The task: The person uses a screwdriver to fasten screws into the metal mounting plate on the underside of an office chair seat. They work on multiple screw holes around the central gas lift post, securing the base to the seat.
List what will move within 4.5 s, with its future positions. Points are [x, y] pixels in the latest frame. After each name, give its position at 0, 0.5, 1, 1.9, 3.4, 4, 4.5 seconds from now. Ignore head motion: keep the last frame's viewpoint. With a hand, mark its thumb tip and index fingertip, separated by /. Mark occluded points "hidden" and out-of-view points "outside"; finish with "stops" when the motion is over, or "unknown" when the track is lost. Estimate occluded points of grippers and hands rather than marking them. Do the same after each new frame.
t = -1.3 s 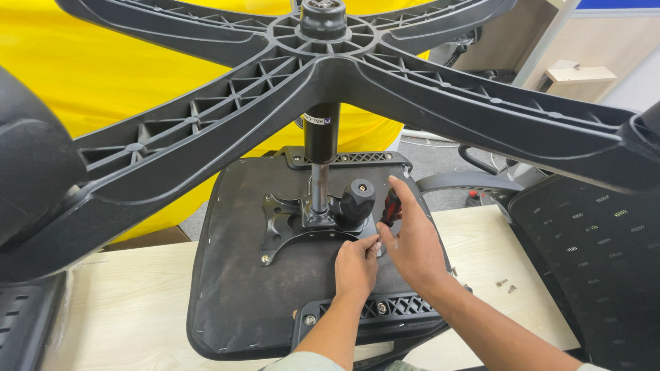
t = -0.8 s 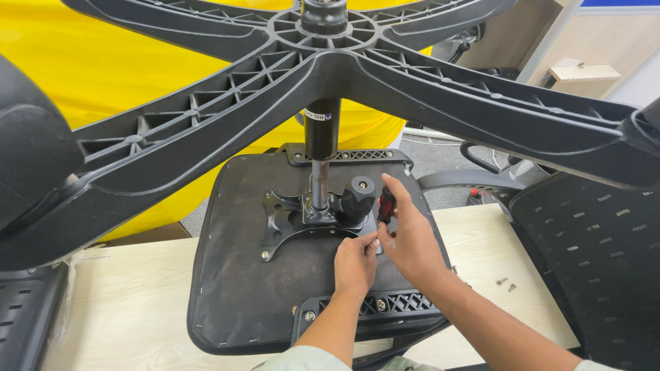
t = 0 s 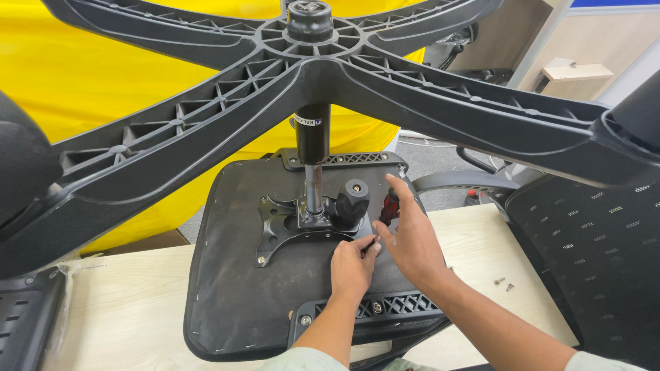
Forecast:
red and black screwdriver: [389, 211] [387, 211] [380, 209] [380, 203] [370, 204] [378, 198] [382, 192]
left hand: [376, 247]/[374, 237] [389, 241]/[376, 225] [385, 230]/[376, 210] [371, 219]/[372, 203] [384, 198]/[377, 182] [390, 194]/[381, 174] [396, 188]/[390, 166]
right hand: [376, 227]/[393, 178] [401, 205]/[395, 170] [382, 205]/[381, 173] [377, 222]/[395, 173] [369, 233]/[374, 209] [374, 230]/[380, 210] [374, 227]/[381, 198]

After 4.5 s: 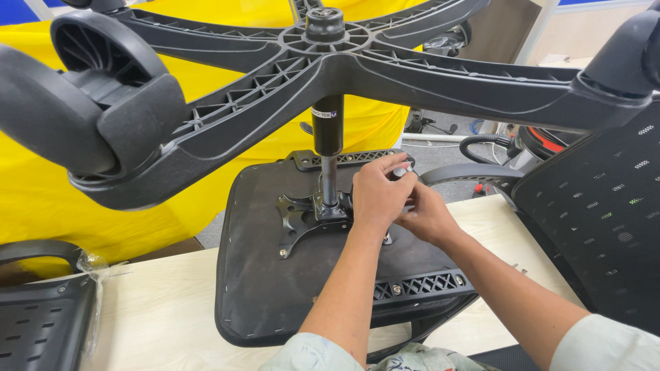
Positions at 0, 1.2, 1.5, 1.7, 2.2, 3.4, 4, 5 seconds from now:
left hand: [410, 174]/[403, 155] [412, 173]/[407, 154] [412, 173]/[406, 154] [412, 173]/[406, 154] [413, 172]/[405, 154] [411, 177]/[400, 159] [382, 246]/[374, 231] [391, 267]/[380, 233]
right hand: [389, 216]/[394, 189] [391, 218]/[398, 187] [388, 214]/[398, 185] [388, 215]/[397, 182] [392, 215]/[397, 185] [396, 208]/[406, 160] stops

